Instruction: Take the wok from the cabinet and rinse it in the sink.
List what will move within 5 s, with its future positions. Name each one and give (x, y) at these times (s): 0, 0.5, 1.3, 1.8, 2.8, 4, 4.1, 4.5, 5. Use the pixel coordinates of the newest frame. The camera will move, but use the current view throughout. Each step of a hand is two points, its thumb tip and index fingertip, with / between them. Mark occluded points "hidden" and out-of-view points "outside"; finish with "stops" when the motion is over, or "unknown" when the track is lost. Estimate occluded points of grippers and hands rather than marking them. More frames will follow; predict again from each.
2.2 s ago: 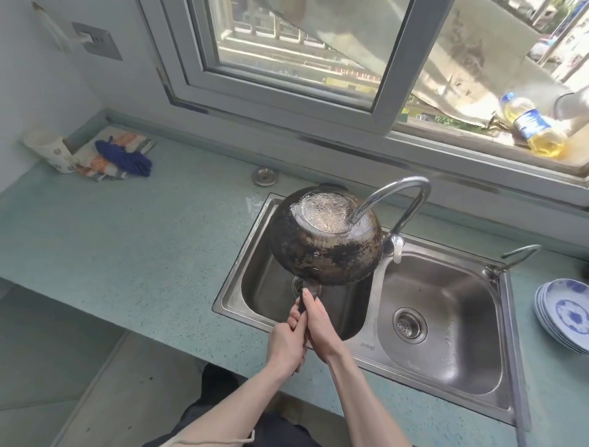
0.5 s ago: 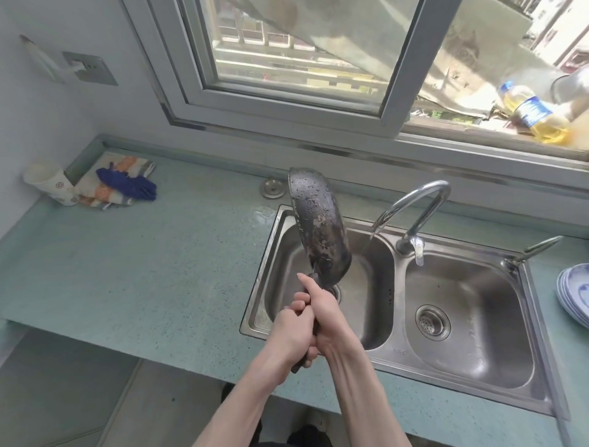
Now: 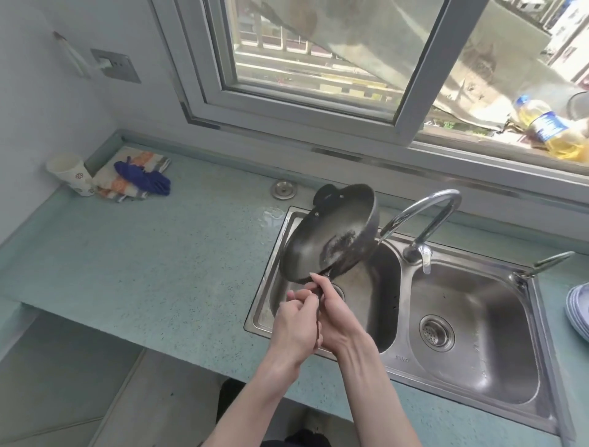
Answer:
black wok: (331, 233) (333, 246) (350, 261) (339, 263) (332, 262) (326, 271) (322, 275) (260, 267) (83, 308)
left hand: (313, 302)/(319, 321) (337, 318)/(338, 326) (349, 345)/(354, 362) (330, 339)/(336, 364) (326, 338)/(327, 363) (291, 369)/(280, 361) (284, 372)/(278, 365) (249, 390)/(260, 389) outside/(134, 429)
right hand: (307, 275)/(311, 291) (319, 290)/(314, 305) (337, 319)/(332, 334) (334, 325)/(330, 342) (368, 308)/(371, 312) (273, 338)/(284, 357) (267, 341)/(277, 360) (244, 350)/(238, 365) (104, 405)/(115, 421)

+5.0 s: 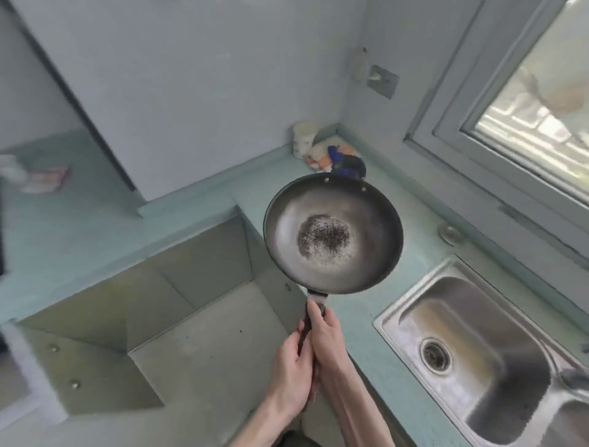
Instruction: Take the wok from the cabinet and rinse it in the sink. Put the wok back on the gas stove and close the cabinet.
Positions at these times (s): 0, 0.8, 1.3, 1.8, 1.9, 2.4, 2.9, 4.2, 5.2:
black wok: (333, 234) (1, 298) outside outside outside outside outside outside outside
left hand: (311, 334)/(325, 331) outside/(11, 415) outside outside outside outside outside outside outside
right hand: (307, 302)/(301, 317) outside/(12, 426) outside outside outside outside outside outside outside

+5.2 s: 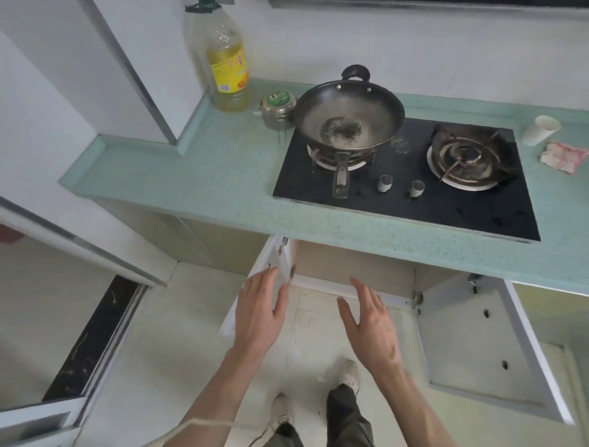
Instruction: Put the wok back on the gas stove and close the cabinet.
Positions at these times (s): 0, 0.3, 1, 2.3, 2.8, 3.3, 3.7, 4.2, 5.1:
beige cabinet door with two metal studs: (262, 265) (262, 265) (277, 291) (310, 274) (325, 265) (319, 261) stops
beige cabinet door with two metal studs: (488, 341) (488, 341) (488, 341) (450, 335) (432, 291) (427, 289) (421, 289) stops
left hand: (283, 287)/(278, 272) (250, 301)/(248, 290) (267, 315)/(263, 315) (345, 290)/(339, 294) (358, 267)/(357, 271) (367, 260)/(365, 252) (356, 256)/(359, 256) (327, 285)/(318, 269) (110, 268)/(109, 254)
right hand: (342, 300)/(351, 280) (327, 324)/(337, 304) (396, 345)/(405, 330) (484, 352)/(480, 352) (416, 283)/(414, 282) (406, 272)/(406, 262) (413, 267)/(409, 262) (370, 290)/(376, 270) (146, 266)/(168, 248)

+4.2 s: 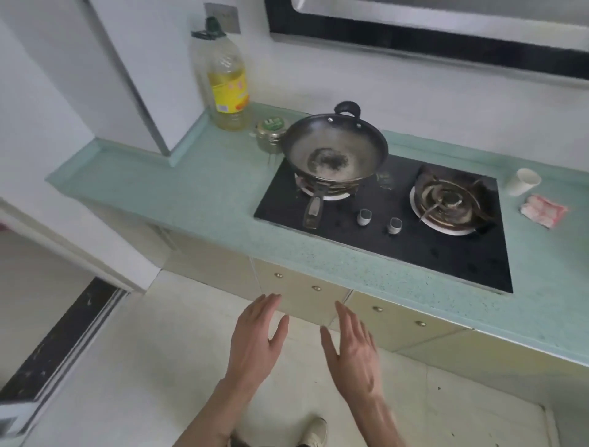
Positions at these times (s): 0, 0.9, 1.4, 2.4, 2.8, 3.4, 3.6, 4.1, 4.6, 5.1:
plain beige cabinet door: (156, 241) (156, 241) (156, 241) (164, 253) (141, 251) (132, 264) (131, 263) (112, 270) stops
plain beige cabinet door: (214, 263) (214, 263) (214, 263) (226, 271) (226, 297) (257, 317) stops
left hand: (284, 316)/(280, 298) (71, 272)/(74, 258) (98, 235)/(105, 234) (123, 242)/(128, 248) (73, 267)/(70, 272) (23, 287)/(19, 275) (44, 291)/(23, 266) (76, 278)/(80, 267) (123, 269)/(129, 260) (170, 275)/(173, 268)
right hand: (326, 327)/(338, 306) (106, 274)/(134, 259) (136, 248)/(152, 247) (157, 241)/(155, 249) (148, 298)/(152, 304) (199, 358)/(213, 349) (204, 354)/(224, 349) (164, 316)/(189, 307) (151, 281)/(170, 275) (192, 286)/(205, 283)

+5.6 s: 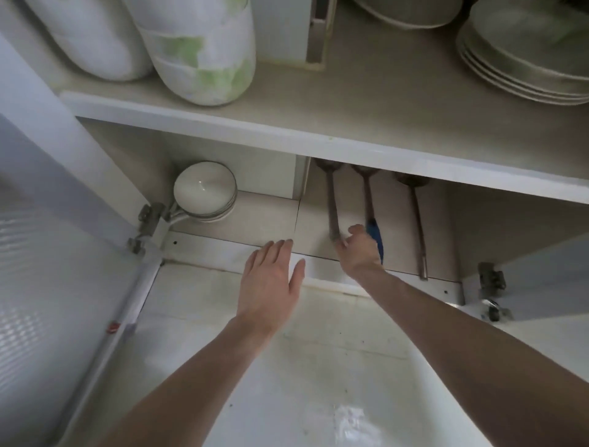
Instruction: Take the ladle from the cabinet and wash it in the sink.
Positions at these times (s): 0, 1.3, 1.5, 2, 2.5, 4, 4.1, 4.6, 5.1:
steel ladle: (331, 198) (287, 294) hidden hidden hidden hidden hidden hidden hidden
left hand: (296, 260)/(286, 245) (312, 334)/(315, 337) unknown
right hand: (336, 238)/(348, 235) outside unknown

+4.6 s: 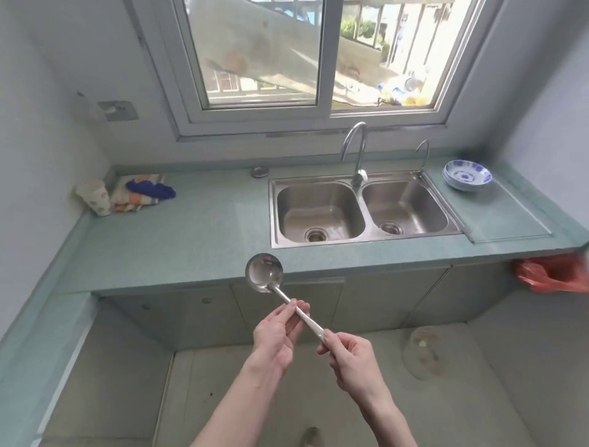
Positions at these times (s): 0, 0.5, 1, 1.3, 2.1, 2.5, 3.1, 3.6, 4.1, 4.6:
steel ladle: (287, 300) (326, 238) (335, 197) (338, 207) (349, 205) (353, 196) (349, 183) (350, 177) (354, 176) (349, 178)
left hand: (299, 306)/(297, 305) (332, 243)/(333, 244) (341, 202)/(340, 205) (339, 204)/(340, 207) (349, 203)/(350, 203) (353, 194)/(356, 193) (336, 183)/(333, 184) (331, 179)/(332, 184) (337, 178)/(330, 168) (337, 193)/(338, 172)
right hand: (325, 331)/(321, 357) (350, 255)/(346, 271) (354, 203)/(352, 215) (366, 180)/(368, 189) (360, 172)/(361, 179) (363, 178)/(365, 188) (368, 184)/(366, 192) (372, 173)/(376, 180) (371, 171)/(374, 182) (364, 171)/(368, 180)

